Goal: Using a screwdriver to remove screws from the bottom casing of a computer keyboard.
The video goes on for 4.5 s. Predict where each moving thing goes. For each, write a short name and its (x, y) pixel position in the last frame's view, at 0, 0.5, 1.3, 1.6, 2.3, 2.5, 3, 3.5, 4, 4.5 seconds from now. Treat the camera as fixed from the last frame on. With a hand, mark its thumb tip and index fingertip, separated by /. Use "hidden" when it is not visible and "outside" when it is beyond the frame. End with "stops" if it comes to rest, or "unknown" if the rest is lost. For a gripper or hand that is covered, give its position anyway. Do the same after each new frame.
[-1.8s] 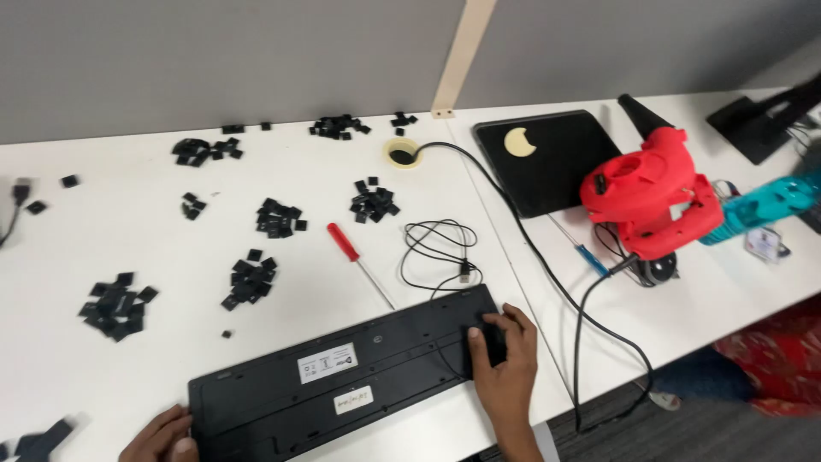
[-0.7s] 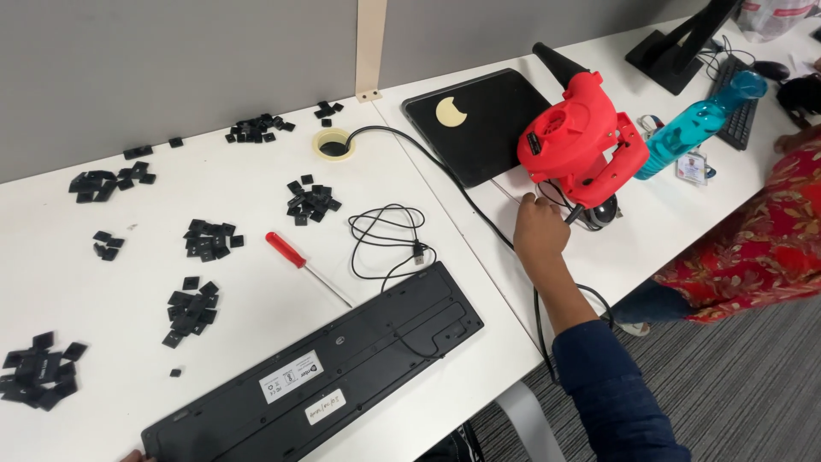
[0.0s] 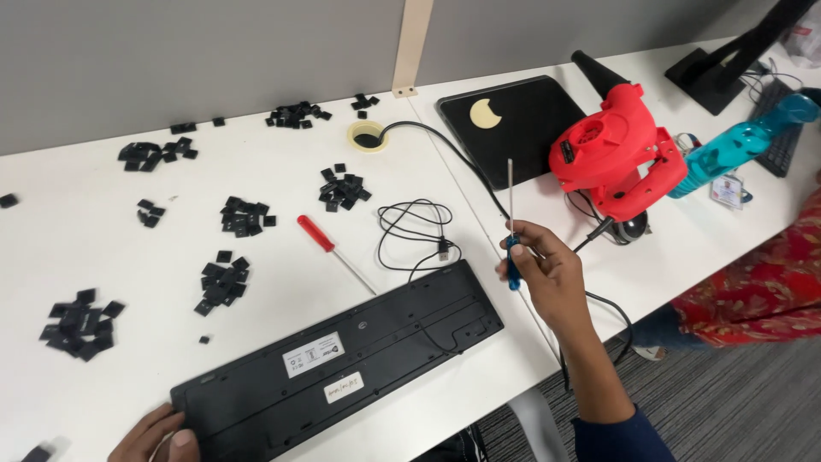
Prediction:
black keyboard with white labels on its casing: (340, 362) (342, 369) (388, 357) (379, 366) stops
blue-handled screwdriver: (512, 234) (397, 305) (229, 387) (209, 398) (204, 398) (176, 422) (168, 430) (166, 443) (154, 461) (144, 453)
left hand: (188, 425)/(176, 419) (196, 426)/(189, 410) (225, 421)/(214, 399) (222, 412)/(229, 391) (221, 411)/(230, 391) (203, 400)/(206, 374) (225, 407)/(238, 375) (235, 405)/(241, 390) (230, 417)/(238, 403) (237, 414)/(238, 394)
right hand: (512, 247)/(507, 231) (413, 298)/(425, 265) (262, 368)/(264, 333) (242, 382)/(241, 345) (237, 381)/(234, 341) (206, 399)/(190, 376) (186, 406)/(175, 387) (200, 436)/(184, 420) (201, 434)/(169, 422) (178, 440)/(163, 411)

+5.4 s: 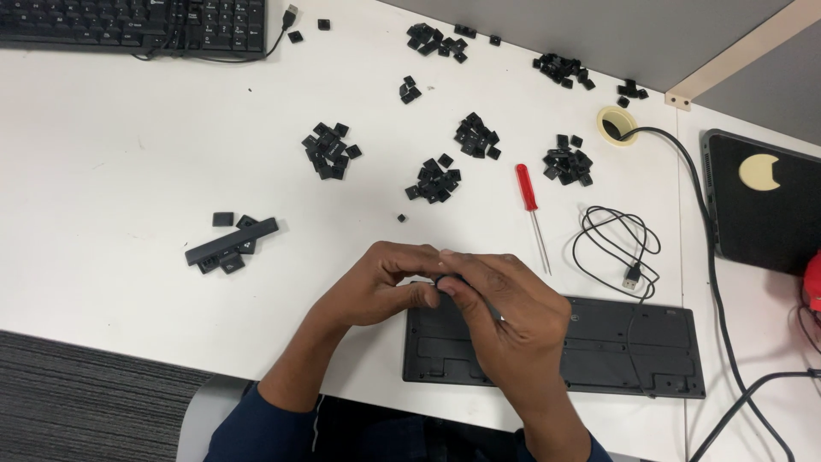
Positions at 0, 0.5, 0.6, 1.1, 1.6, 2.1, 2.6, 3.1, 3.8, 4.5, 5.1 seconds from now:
blue-handled screwdriver: (439, 281) (430, 283) (426, 279) (426, 287) (435, 289) (485, 279) (521, 308) (470, 327) (448, 317) (435, 323) (423, 330)
left hand: (442, 300)/(456, 279) (436, 296)/(440, 272) (439, 302)/(437, 272) (438, 301)/(439, 284) (438, 310)/(435, 284) (406, 301)/(419, 280) (398, 275)/(397, 269) (369, 295)/(370, 279) (440, 327)/(478, 286) (435, 342)/(447, 325) (448, 347)/(430, 334)
right hand: (445, 279)/(452, 249) (427, 302)/(427, 270) (431, 283)/(430, 258) (422, 302)/(435, 275) (429, 306)/(435, 267) (509, 288)/(517, 266) (564, 317)/(578, 304) (498, 332)/(510, 309) (464, 318)/(468, 293) (416, 352)/(417, 324) (421, 360)/(427, 343)

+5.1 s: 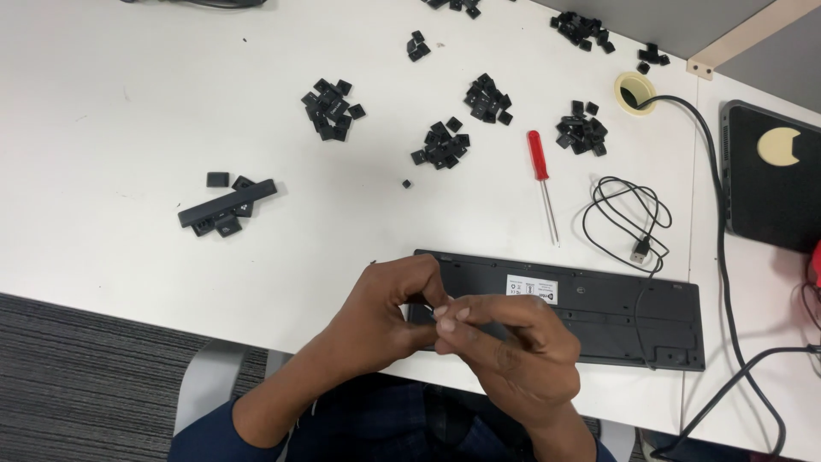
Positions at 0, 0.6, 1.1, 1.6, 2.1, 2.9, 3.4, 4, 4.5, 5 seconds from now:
blue-handled screwdriver: (434, 312) (438, 316) (444, 310) (457, 310) (450, 314) (447, 323) (452, 313) (463, 317) (461, 315) (469, 317)
left hand: (455, 329)/(437, 315) (454, 328)/(435, 307) (446, 327)/(452, 310) (443, 322)/(452, 308) (443, 331)/(453, 314) (439, 337)/(448, 315) (451, 337)/(463, 312) (452, 331)/(468, 307) (452, 328)/(467, 302) (457, 327)/(477, 306)
right hand: (429, 343)/(438, 327) (441, 332)/(447, 319) (440, 340)/(453, 315) (446, 352)/(453, 325) (463, 326)/(462, 320) (448, 335)/(461, 316) (464, 318)/(483, 297) (462, 324)/(485, 301) (465, 323)/(486, 302) (469, 325)/(494, 305)

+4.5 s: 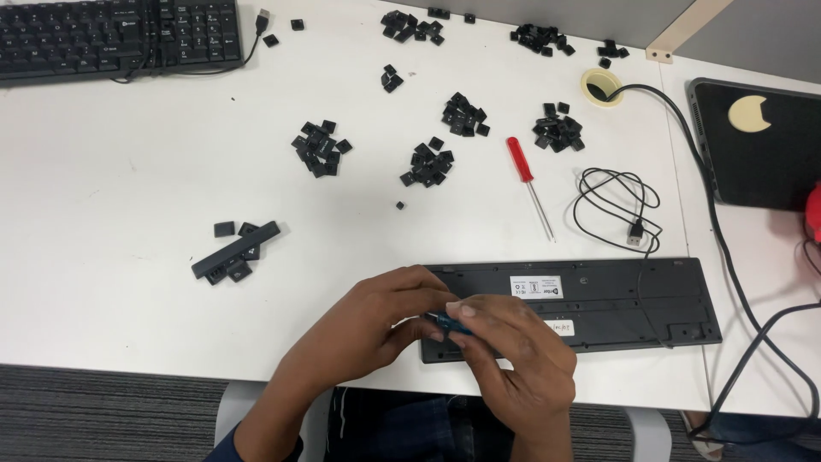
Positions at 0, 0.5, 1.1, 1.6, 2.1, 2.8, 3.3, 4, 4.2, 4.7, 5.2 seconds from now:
blue-handled screwdriver: (445, 322) (453, 322) (482, 320) (515, 325) (509, 320) (563, 282) (547, 272) (551, 271) (548, 274) (551, 275) (555, 273)
left hand: (442, 336)/(452, 309) (446, 334)/(461, 311) (425, 320)/(440, 309) (423, 321)/(430, 326) (423, 320)/(416, 327) (373, 275)/(364, 273) (492, 268)/(509, 252) (516, 278)/(526, 276) (512, 279)/(524, 279) stops
right hand: (452, 329)/(466, 306) (455, 331)/(473, 307) (489, 326)/(512, 310) (529, 331)/(557, 315) (532, 323)/(557, 308) (588, 288)/(611, 277) (570, 271)/(588, 254) (556, 273)/(570, 256) (551, 271)/(562, 255) (552, 272)/(563, 253) (533, 275)/(552, 254)

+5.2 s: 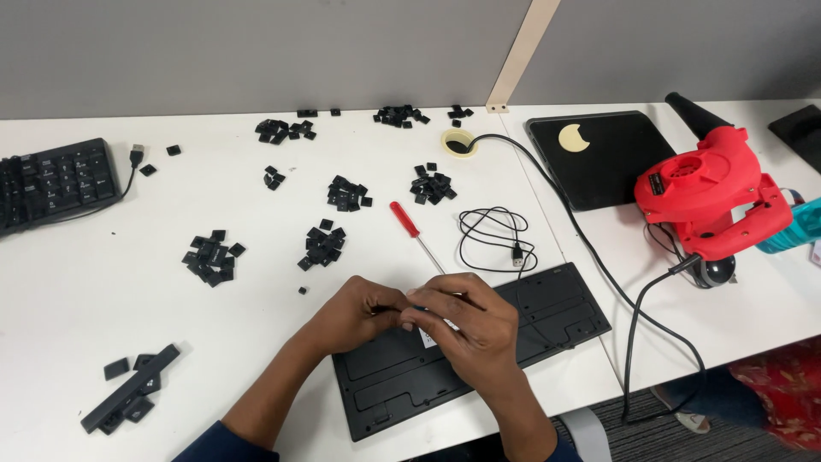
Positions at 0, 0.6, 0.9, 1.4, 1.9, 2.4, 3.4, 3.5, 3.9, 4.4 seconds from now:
blue-handled screwdriver: (419, 308) (418, 305) (413, 306) (419, 305) (414, 305) (410, 306) (438, 300) (457, 298) (485, 312) (466, 314)
left hand: (406, 319)/(414, 319) (414, 314)/(426, 303) (427, 320)/(427, 300) (427, 322)/(425, 307) (413, 317)/(416, 304) (425, 325)/(419, 306) (400, 330)/(413, 315) (400, 330)/(407, 320) (369, 310)/(361, 305) (272, 358)/(276, 343)
right hand: (405, 314)/(413, 291) (418, 306)/(414, 287) (422, 299)/(420, 286) (421, 309)/(428, 281) (414, 320)/(411, 294) (409, 323)/(412, 294) (452, 302)/(454, 285) (472, 301)/(480, 286) (522, 303)/(532, 293) (500, 301)/(513, 293)

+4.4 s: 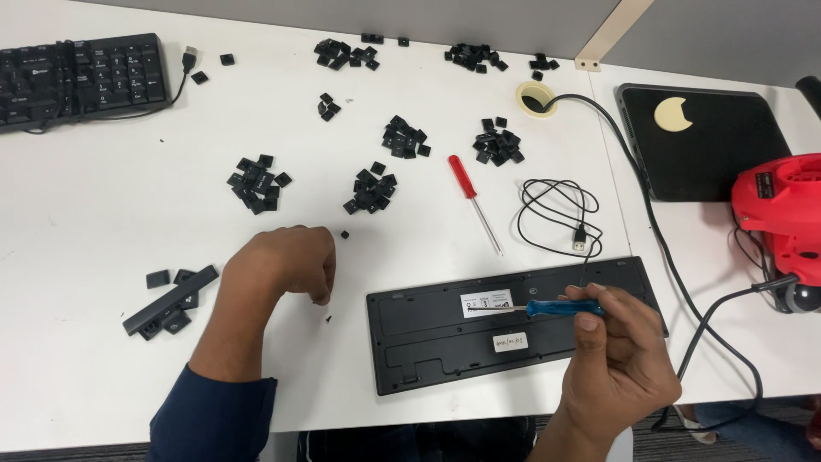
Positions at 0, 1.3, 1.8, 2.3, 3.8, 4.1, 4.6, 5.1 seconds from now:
blue-handled screwdriver: (536, 308) (524, 316) (519, 317) (518, 313) (514, 334) (510, 325) (512, 333) (498, 339)
left hand: (315, 305)/(320, 290) (499, 327)/(506, 322) (494, 329)/(502, 324) (494, 327)/(501, 322) (514, 356)/(500, 338) (507, 341)/(518, 334) (507, 349)/(515, 332) (501, 357)/(505, 359)
right hand: (582, 304)/(599, 297) (546, 309)/(566, 297) (532, 314)/(551, 299) (526, 304)/(550, 293) (529, 336)/(546, 327) (533, 330)/(524, 319) (517, 338)/(532, 319) (525, 347)/(511, 340)

